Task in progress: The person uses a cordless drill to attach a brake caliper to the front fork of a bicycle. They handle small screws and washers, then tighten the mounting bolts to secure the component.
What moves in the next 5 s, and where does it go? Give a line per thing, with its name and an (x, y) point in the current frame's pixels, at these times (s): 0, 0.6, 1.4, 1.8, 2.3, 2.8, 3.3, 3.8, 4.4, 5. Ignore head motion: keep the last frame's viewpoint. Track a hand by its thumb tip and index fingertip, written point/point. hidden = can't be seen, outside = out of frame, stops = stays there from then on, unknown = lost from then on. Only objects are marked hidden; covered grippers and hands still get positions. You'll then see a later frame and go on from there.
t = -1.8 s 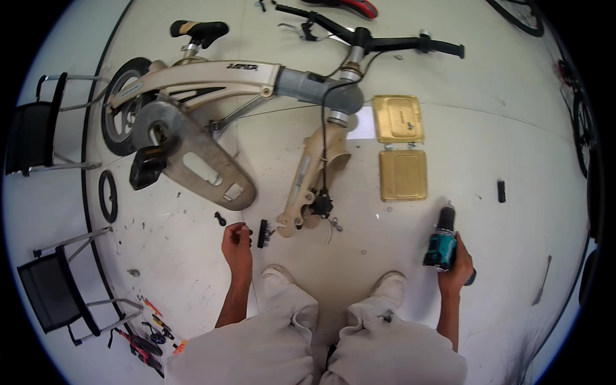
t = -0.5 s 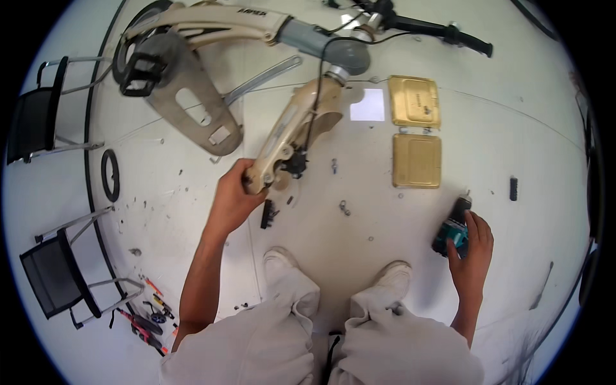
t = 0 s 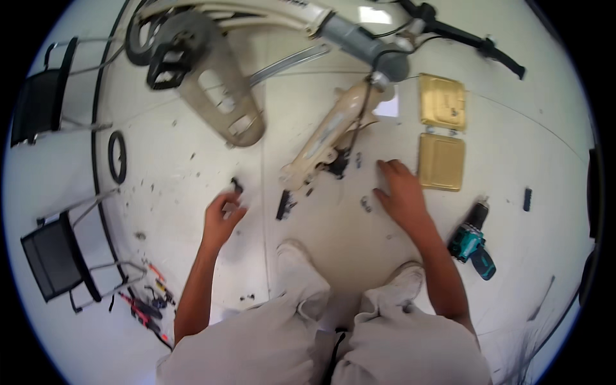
small silver bolt with washers: (358, 160) (363, 163) (360, 224) (350, 247) (375, 189) (374, 179) stops
small silver bolt with washers: (366, 203) (366, 203) (366, 203) (366, 203) (366, 203) (360, 209) (355, 215) (357, 218) (356, 227) (360, 228)
left hand: (245, 211)/(240, 196) (240, 239)/(236, 232) (349, 236)/(348, 222) (340, 251)/(346, 245) (353, 224)/(347, 212) (348, 217)/(347, 207) (348, 229)/(346, 218) (350, 229)/(348, 220) (350, 231)/(351, 221) (354, 235)/(353, 222)
right hand: (382, 187)/(384, 165) (362, 167)/(363, 160) (365, 231)/(362, 214) (352, 253)/(353, 244) (380, 197)/(381, 188) (365, 208)/(365, 196) (362, 209)/(362, 203) (363, 217)/(361, 203) (359, 231)/(357, 223) (365, 235)/(363, 221)

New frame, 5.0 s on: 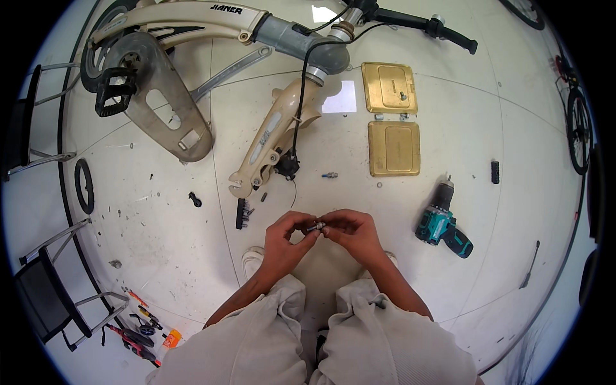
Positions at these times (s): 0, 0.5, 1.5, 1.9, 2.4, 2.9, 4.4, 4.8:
small silver bolt with washers: (319, 225) (317, 227) (317, 234) (318, 236) (324, 233) (336, 206) (321, 228) (322, 229)
right hand: (327, 232)/(323, 219) (327, 232)/(323, 221) (325, 252)/(325, 240) (324, 243)/(321, 232) (332, 237)/(330, 230) (344, 213)/(345, 206) (330, 234)/(327, 224) (329, 235)/(326, 225)

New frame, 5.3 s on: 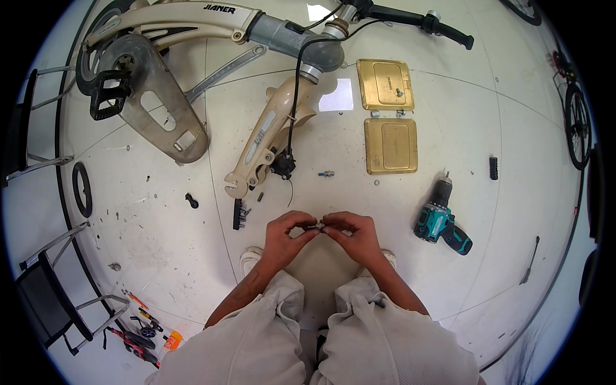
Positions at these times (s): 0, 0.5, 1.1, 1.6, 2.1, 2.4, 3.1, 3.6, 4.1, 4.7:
small silver bolt with washers: (326, 173) (326, 173) (326, 173) (326, 173) (326, 173) (327, 173) (317, 210) (316, 218) (318, 220) (340, 190)
small silver bolt with washers: (320, 225) (320, 222) (311, 216) (312, 215) (305, 216) (311, 215) (311, 215) hidden hidden (313, 215)
small metal washer: (376, 182) (376, 182) (376, 182) (345, 203) (308, 213) hidden hidden hidden hidden hidden
left hand: (315, 232)/(312, 221) (315, 229)/(313, 218) (306, 222)/(305, 212) (311, 226)/(309, 215) (300, 218)/(302, 210) (299, 216)/(301, 209) (304, 217)/(304, 208) (313, 227)/(308, 215) (314, 228)/(310, 215) (303, 223)/(302, 210)
right hand: (327, 230)/(326, 219) (327, 229)/(323, 220) (373, 196)/(374, 187) (349, 204)/(350, 201) (318, 217)/(314, 207) (340, 178)/(340, 170) (328, 215)/(327, 208) (327, 226)/(326, 221) (325, 226)/(326, 218) (340, 196)/(341, 185)

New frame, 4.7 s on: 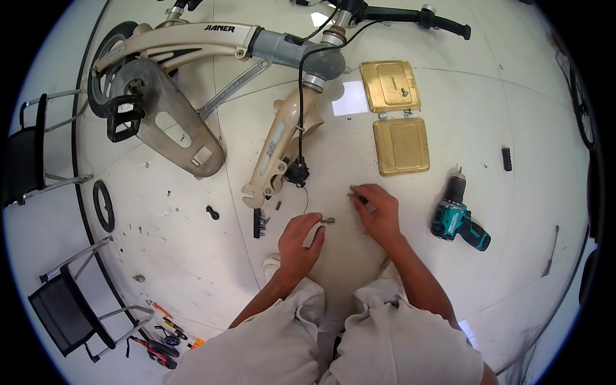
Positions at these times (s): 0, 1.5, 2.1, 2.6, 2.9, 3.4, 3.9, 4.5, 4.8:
black brake caliper: (297, 173) (326, 190) (311, 198) (308, 199) (308, 199) (303, 198) (304, 196) (296, 195) (305, 198)
left hand: (319, 228)/(317, 215) (301, 190)/(329, 185) (297, 213)/(298, 193) (292, 215)/(295, 198) (294, 216)/(297, 200) (288, 219)/(294, 216) (292, 216)/(300, 215) (285, 215)/(293, 214) (291, 217)/(299, 217)
right hand: (355, 200)/(355, 189) (333, 214)/(342, 182) (321, 208)/(315, 193) (320, 209)/(318, 197) (322, 207)/(320, 196) (316, 212)/(314, 198) (321, 203)/(319, 186) (299, 162)/(285, 161) (316, 180)/(306, 183)

